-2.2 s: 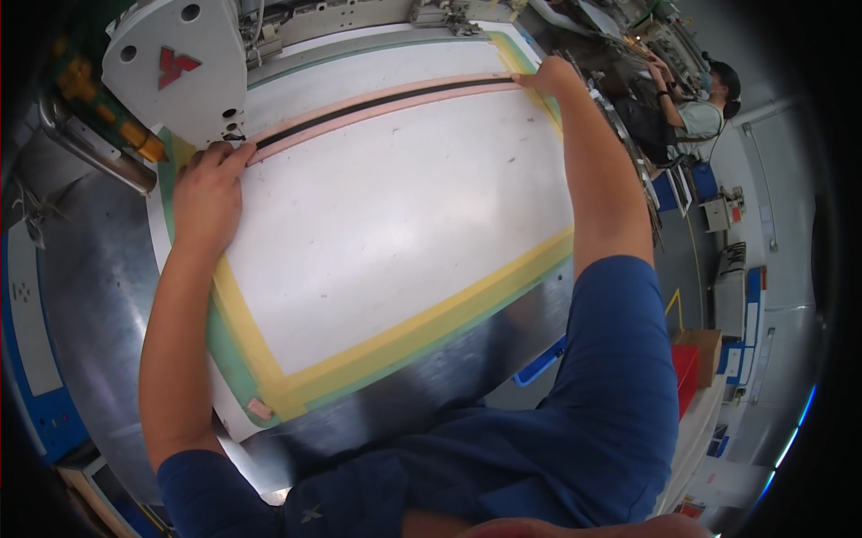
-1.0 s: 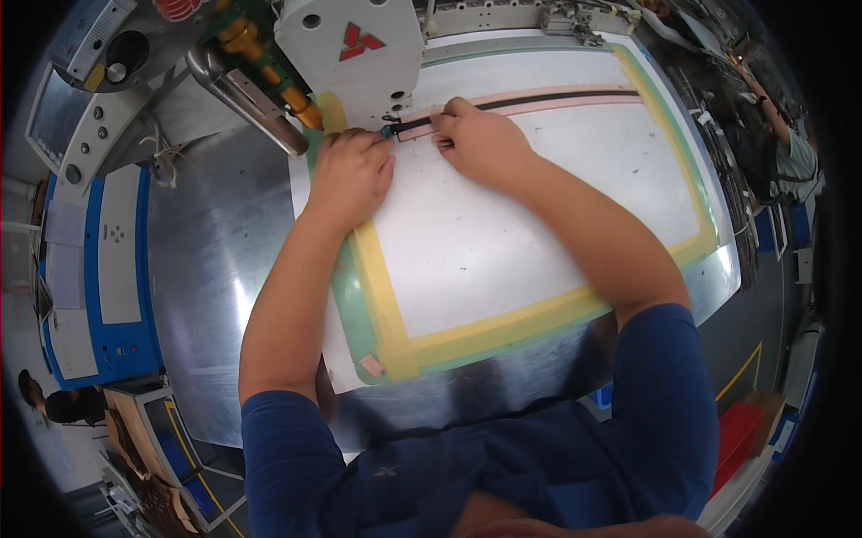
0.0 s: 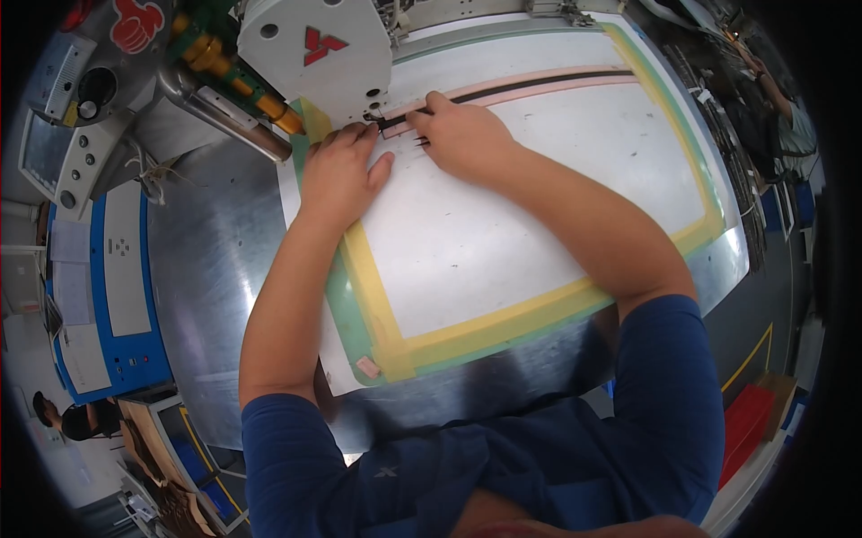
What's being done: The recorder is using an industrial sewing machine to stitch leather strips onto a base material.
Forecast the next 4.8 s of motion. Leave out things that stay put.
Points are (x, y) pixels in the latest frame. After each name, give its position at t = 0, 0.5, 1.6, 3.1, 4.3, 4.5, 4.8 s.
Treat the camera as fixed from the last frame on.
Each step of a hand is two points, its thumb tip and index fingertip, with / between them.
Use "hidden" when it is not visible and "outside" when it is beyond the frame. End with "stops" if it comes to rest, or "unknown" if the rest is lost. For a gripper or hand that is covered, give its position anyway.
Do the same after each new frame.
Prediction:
black leather strip with blue end: (504, 87) (504, 85) (493, 90) (450, 110) (427, 123) (416, 128) (386, 140)
left hand: (383, 157)/(371, 128) (378, 153)/(370, 127) (383, 150)/(379, 127) (418, 181)/(368, 143) (490, 181)/(425, 132) (485, 180)/(423, 134) (451, 176)/(397, 148)
right hand: (430, 141)/(423, 127) (427, 147)/(416, 124) (431, 136)/(417, 117) (496, 123)/(463, 110) (517, 133)/(484, 111) (514, 138)/(480, 116) (557, 120)/(522, 102)

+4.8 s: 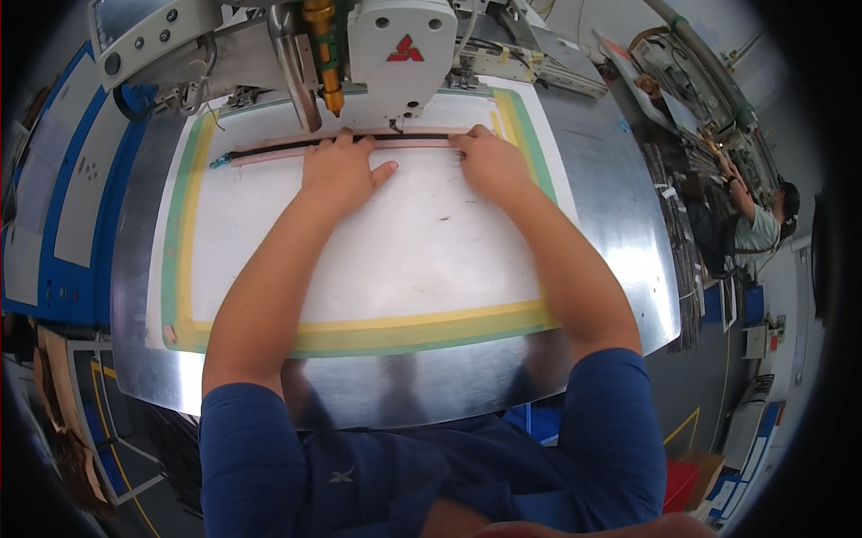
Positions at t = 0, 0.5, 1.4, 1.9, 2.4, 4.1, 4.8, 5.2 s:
black leather strip with blue end: (361, 137) (341, 140) (290, 146) (264, 149) (283, 146) (345, 136) (464, 130) (479, 131)
small black thread snips: hidden (459, 156) (423, 160) (402, 162) (424, 156) hidden (414, 140) (418, 142)
left hand: (389, 167)/(365, 145) (375, 165)/(353, 144) (400, 179)/(375, 142) (393, 179)/(369, 140) (255, 180)/(235, 160) (255, 175)/(240, 149) (365, 180)/(358, 143) (390, 167)/(374, 132)
right hand: (472, 155)/(455, 141) (470, 159)/(457, 146) (421, 165)/(415, 151) (408, 168)/(393, 141) (428, 159)/(416, 138) (487, 150)/(481, 143) (428, 145)/(427, 147) (449, 148)/(448, 151)

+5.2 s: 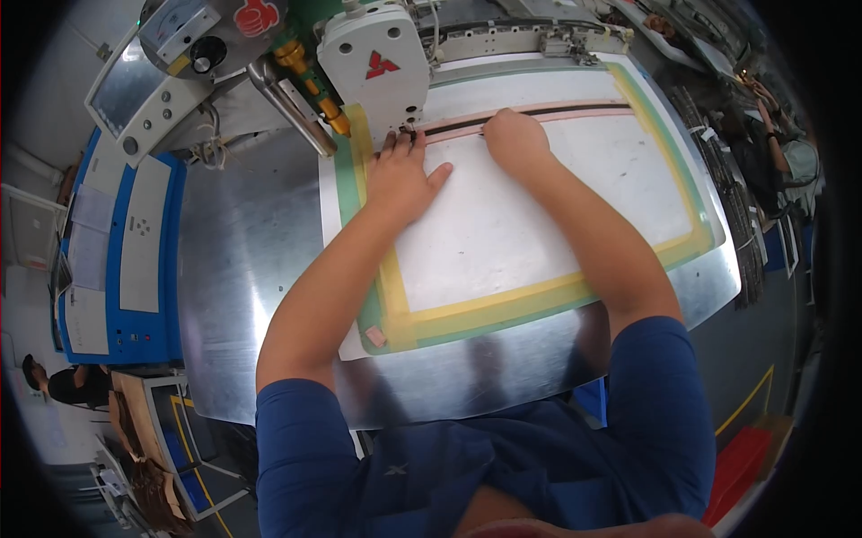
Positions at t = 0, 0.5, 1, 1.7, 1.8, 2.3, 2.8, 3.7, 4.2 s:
black leather strip with blue end: (523, 113) (521, 115) (511, 117) (510, 117) (509, 116) (505, 116) (508, 117) (510, 114) (478, 121)
small black thread snips: (465, 136) (470, 137) (441, 150) (444, 146) (444, 147) (445, 145) (462, 138) (469, 140) (498, 131)
left hand: (444, 168)/(419, 135) (413, 164)/(395, 135) (424, 169)/(403, 139) (426, 166)/(405, 138) (426, 166)/(405, 138) (424, 165)/(405, 136) (425, 167)/(406, 137) (430, 164)/(409, 134) (423, 166)/(399, 141)
right hand: (497, 136)/(497, 139) (489, 140)/(487, 140) (455, 152)/(440, 137) (457, 149)/(442, 135) (458, 148)/(443, 134) (456, 145)/(439, 134) (476, 138)/(455, 128) (483, 140)/(475, 133) (508, 131)/(493, 122)

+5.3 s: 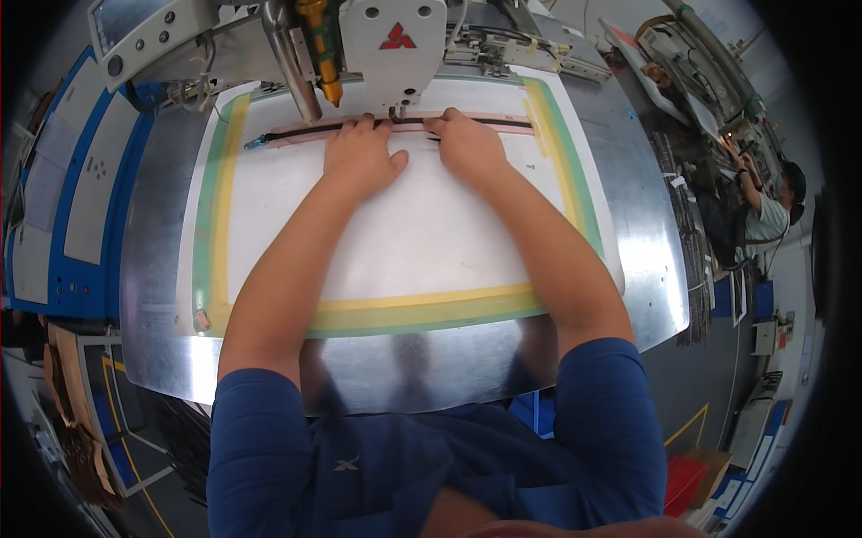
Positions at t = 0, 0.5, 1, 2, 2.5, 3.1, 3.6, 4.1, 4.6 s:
black leather strip with blue end: (401, 121) (372, 122) (336, 127) (295, 132) (289, 135) (291, 136) (257, 227) (249, 251) (315, 239)
small black thread snips: (435, 137) (445, 135) (454, 134) (427, 142) (429, 154) (420, 153) (411, 152) (366, 141) hidden
left hand: (399, 156)/(384, 127) (381, 153)/(365, 129) (397, 154)/(376, 128) (397, 159)/(379, 124) (327, 170)/(312, 140) (183, 152)/(176, 166) (154, 299)/(159, 312) (154, 329)/(162, 334) (183, 295)/(180, 286)
right hand: (452, 139)/(432, 128) (499, 133)/(479, 124) (468, 137)/(451, 126) (439, 145)/(420, 134) (432, 156)/(415, 142) (424, 157)/(412, 143) (414, 162)/(411, 140) (382, 150)/(372, 143) (435, 211)/(439, 203)

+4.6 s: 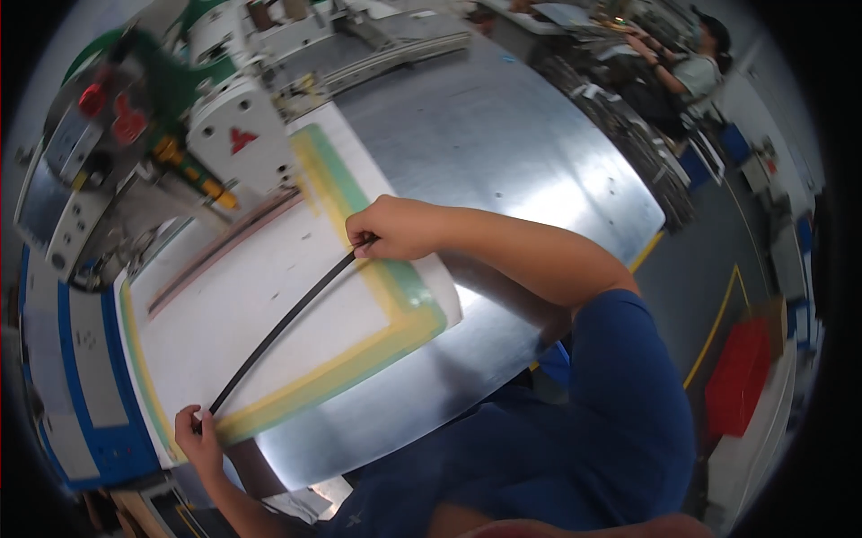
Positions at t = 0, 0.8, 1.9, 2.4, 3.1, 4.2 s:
black leather strip with blue end: (282, 324) (745, 201) hidden hidden hidden hidden
left hand: (204, 417)/(198, 411) (239, 362)/(229, 347) (242, 367)/(229, 354) (179, 460)/(179, 462) (318, 536)/(313, 530) outside
right hand: (363, 253)/(365, 244) (790, 195)/(786, 201) (702, 229)/(699, 230) (553, 168)/(554, 162) (550, 165)/(550, 157) (551, 162)/(552, 154)

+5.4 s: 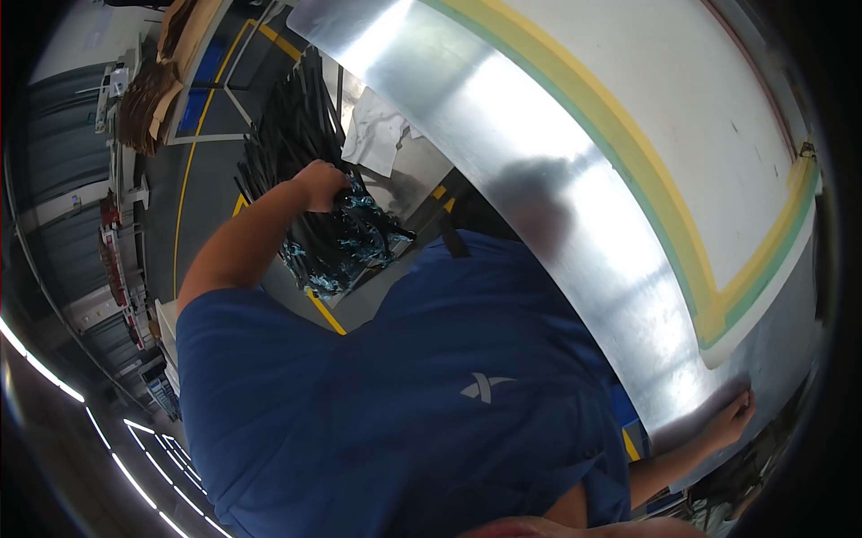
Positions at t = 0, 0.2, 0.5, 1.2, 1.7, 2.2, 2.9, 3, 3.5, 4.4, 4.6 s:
bundle of black leather strips with blue ends: (321, 151) (321, 153) (315, 162) (292, 138) (193, 92) outside (682, 89) (679, 96) (712, 126) (740, 171) (741, 171)
left hand: (328, 201)/(343, 190) (326, 210)/(338, 198) (319, 226)/(328, 219) (264, 166)/(274, 146) (116, 56)/(112, 46) unknown

